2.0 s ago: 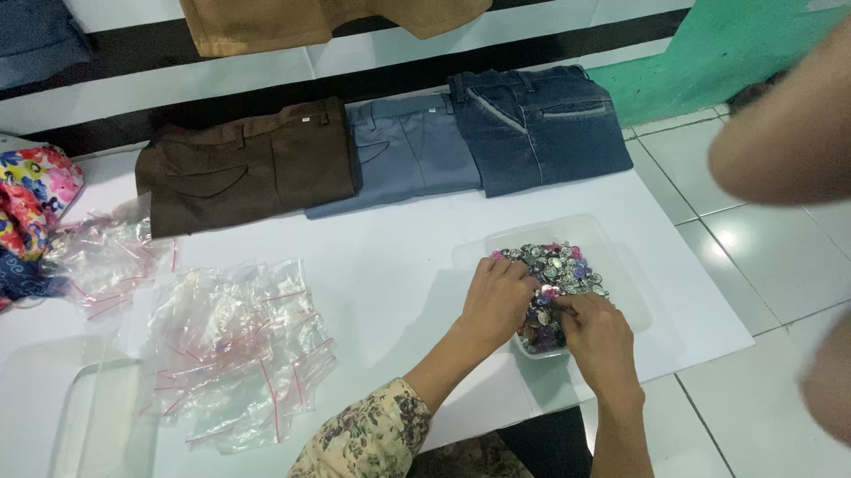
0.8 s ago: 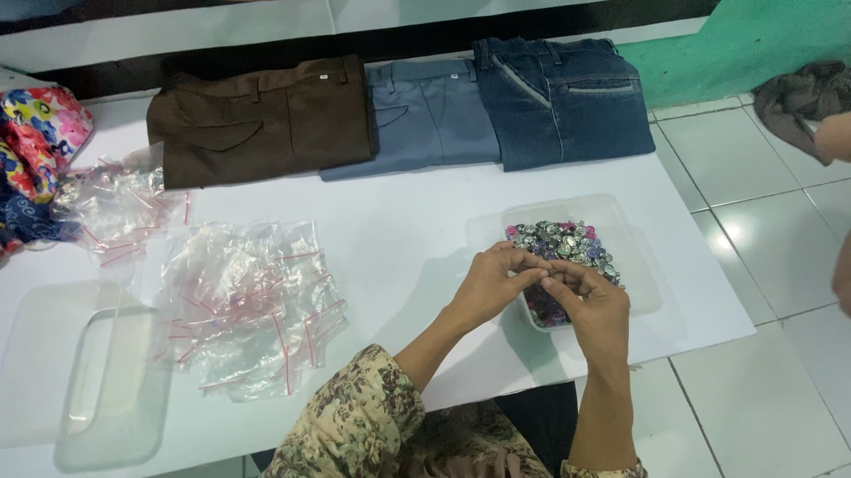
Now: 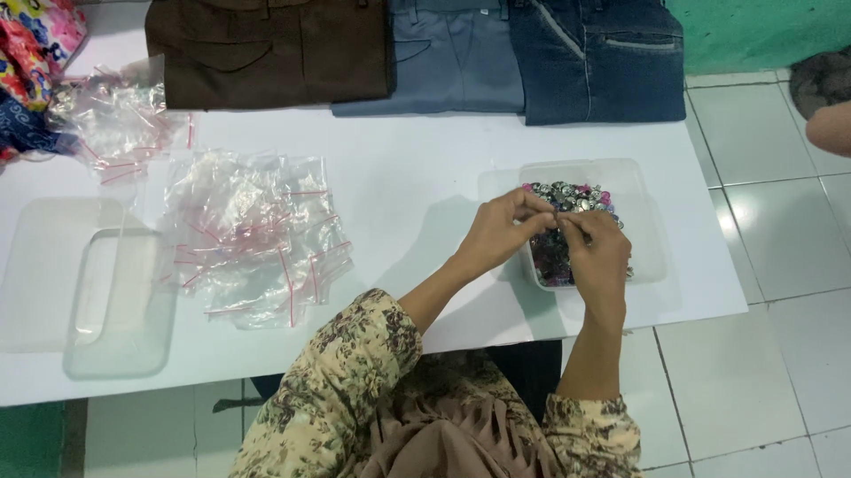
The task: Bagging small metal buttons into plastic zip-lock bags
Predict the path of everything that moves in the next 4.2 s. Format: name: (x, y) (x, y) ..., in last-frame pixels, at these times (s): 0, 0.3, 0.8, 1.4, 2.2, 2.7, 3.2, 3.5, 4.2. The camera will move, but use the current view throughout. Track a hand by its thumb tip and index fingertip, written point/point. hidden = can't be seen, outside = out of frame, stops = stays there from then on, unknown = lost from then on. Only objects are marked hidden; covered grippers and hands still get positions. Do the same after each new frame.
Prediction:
left hand: (554, 218)/(554, 208) (544, 213)/(555, 203) (553, 221)/(558, 212) (553, 223)/(558, 212) (405, 197)/(405, 193) (403, 203)/(406, 200) (404, 196)/(407, 191) (462, 205)/(467, 196) (525, 228)/(525, 233)
right hand: (566, 218)/(559, 215) (554, 229)/(558, 227) (575, 215)/(570, 212) (559, 226)/(561, 215) (418, 198)/(415, 195) (419, 203)/(413, 201) (428, 201)/(421, 194) (481, 220)/(475, 209) (547, 230)/(543, 216)

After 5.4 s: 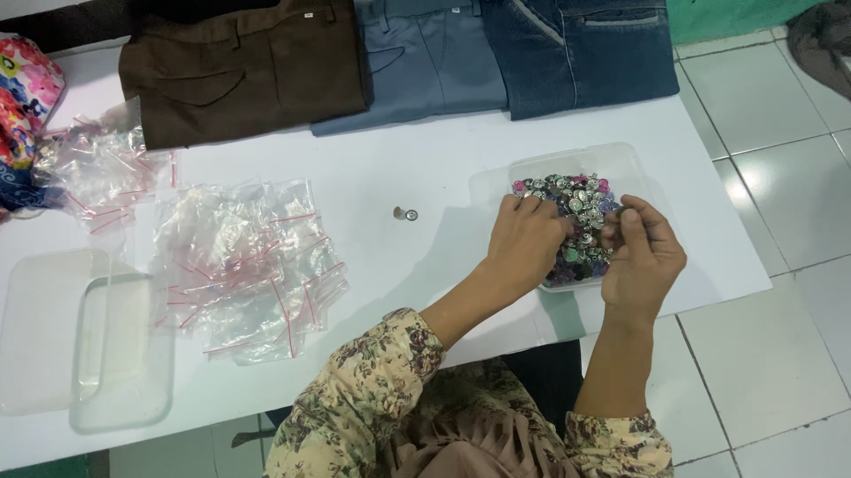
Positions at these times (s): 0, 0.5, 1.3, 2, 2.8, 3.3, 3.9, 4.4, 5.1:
small metal button: hidden hidden hidden hidden hidden hidden hidden (435, 257) (416, 249)
left hand: (552, 233)/(560, 232) (551, 239)/(554, 232) (404, 238)/(402, 233) (390, 230)/(395, 217) (543, 262)/(545, 257) (546, 248)/(547, 253) (522, 263)/(527, 256) (399, 260)/(399, 252) (394, 256)/(394, 244)
right hand: (629, 212)/(627, 199) (620, 213)/(618, 204) (420, 235)/(418, 227) (424, 230)/(416, 223) (585, 266)/(587, 259) (590, 269)/(581, 263) (584, 260)/(580, 243) (429, 261)/(426, 253) (416, 250)/(409, 243)

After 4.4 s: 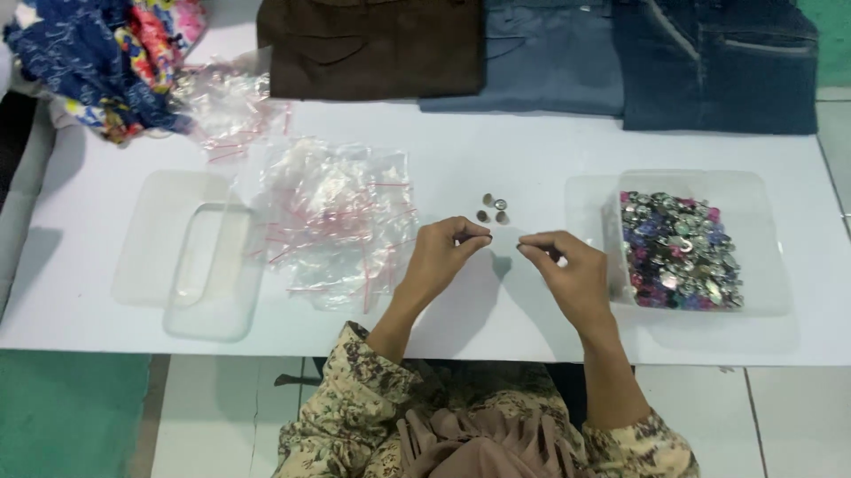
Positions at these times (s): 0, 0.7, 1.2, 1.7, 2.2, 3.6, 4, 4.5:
small metal button: (520, 246) (495, 236) stops
left hand: (487, 240)/(488, 233) (477, 237)/(479, 226) (579, 207)/(588, 199) (646, 196)/(646, 197) (635, 194)/(635, 201) (485, 183)/(487, 181) (487, 171)/(489, 163) (643, 185)/(656, 181)
right hand: (521, 247)/(521, 238) (502, 235)/(497, 227) (613, 239)/(608, 229) (702, 215)/(693, 206) (680, 232)/(668, 211) (505, 189)/(498, 181) (514, 187)/(510, 175) (713, 189)/(705, 181)

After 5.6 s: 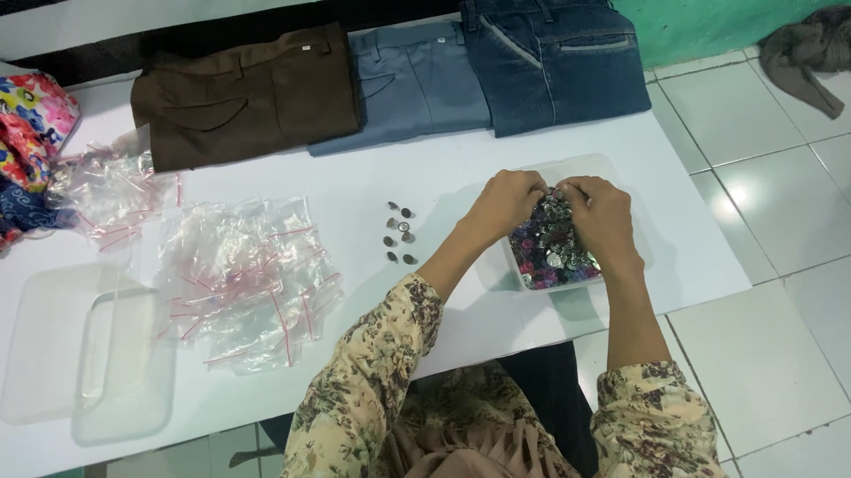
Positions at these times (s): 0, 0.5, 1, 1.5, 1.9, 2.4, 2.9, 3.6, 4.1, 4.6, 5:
small metal button: hidden hidden hidden hidden hidden (442, 225) (399, 275) (387, 275) (383, 277) stops
left hand: (539, 191)/(541, 191) (534, 192)/(536, 188) (529, 192)/(538, 189) (529, 193)/(537, 189) (520, 196)/(532, 189) (428, 229)/(442, 221) (390, 279)/(393, 271) (387, 279)/(386, 265) (265, 363)/(264, 348) (244, 383)/(241, 369) (257, 361)/(221, 349)
right hand: (563, 186)/(560, 187) (551, 206)/(544, 197) (584, 181)/(573, 174) (567, 197)/(558, 199) (560, 194)/(562, 188) (537, 206)/(538, 201) (415, 273)/(416, 270) (408, 272)/(408, 266) (338, 306)/(327, 303) (286, 318)/(268, 322) (303, 295)/(280, 299)

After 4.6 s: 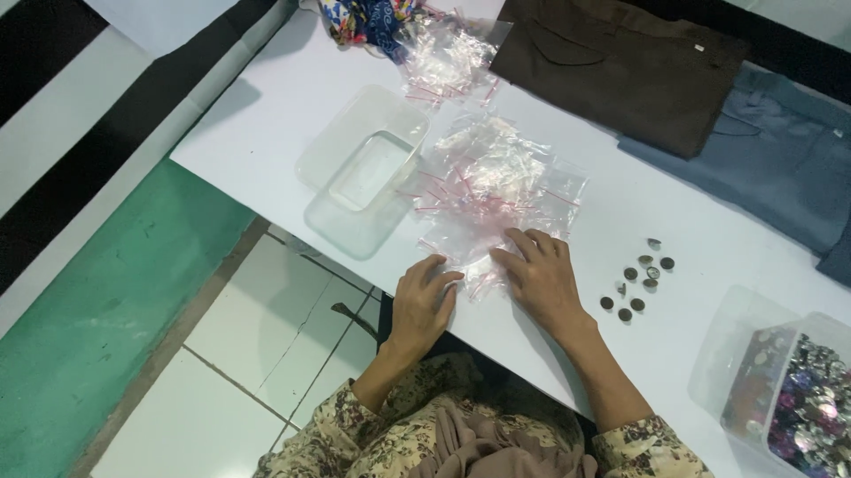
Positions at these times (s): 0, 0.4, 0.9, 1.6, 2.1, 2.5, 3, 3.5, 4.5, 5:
small clear zip-lock bag: (479, 270) (510, 269) (639, 247) (660, 243) (652, 245) (649, 252) (640, 246) (641, 243) (638, 250) (638, 257)
left hand: (452, 288)/(460, 276) (490, 286)/(480, 256) (645, 257)/(670, 219) (656, 242)/(648, 243) (648, 240)/(636, 243) (643, 278)/(679, 226) (656, 272)/(661, 227) (657, 266)/(659, 221) (652, 275)/(660, 229) (652, 281)/(662, 237)
right hand: (511, 265)/(495, 256) (570, 271)/(552, 258) (677, 268)/(659, 260) (698, 262)/(706, 249) (661, 261)/(668, 254) (650, 265)/(656, 270) (704, 262)/(704, 256) (656, 252)/(658, 242) (676, 261)/(679, 249) (679, 261)/(681, 250)

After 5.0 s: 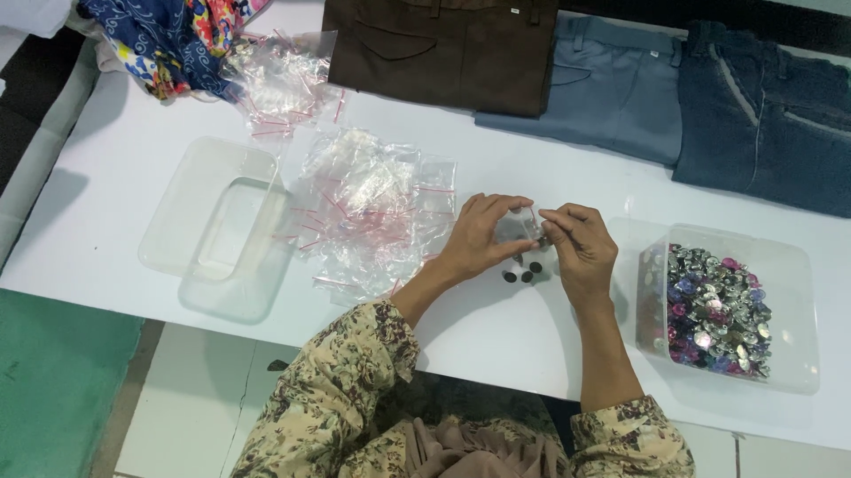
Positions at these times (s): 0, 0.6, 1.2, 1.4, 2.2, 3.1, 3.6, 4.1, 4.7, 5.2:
small metal button: (542, 246) (542, 246) (542, 246) (542, 246) (542, 246) (542, 246) (528, 241) (558, 215) (547, 222) (555, 225)
small clear zip-lock bag: (516, 226) (508, 215) (511, 219) (511, 220) (513, 223) (517, 225) (499, 200) (511, 214) (516, 221) (518, 224)
left hand: (534, 244)/(530, 201) (531, 233)/(522, 190) (533, 237)/(527, 193) (532, 237)/(527, 194) (532, 239)/(528, 198) (536, 244)/(533, 200) (523, 219)/(510, 173) (532, 233)/(525, 188) (534, 239)/(531, 195) (537, 242)/(535, 198)
right hand: (547, 220)/(544, 209) (535, 229)/(537, 215) (548, 222)/(543, 217) (545, 224)/(543, 219) (561, 217)/(554, 210) (552, 220)/(548, 211) (525, 242)/(525, 235) (563, 215)/(562, 206) (556, 220)/(554, 211) (558, 221)/(555, 209)

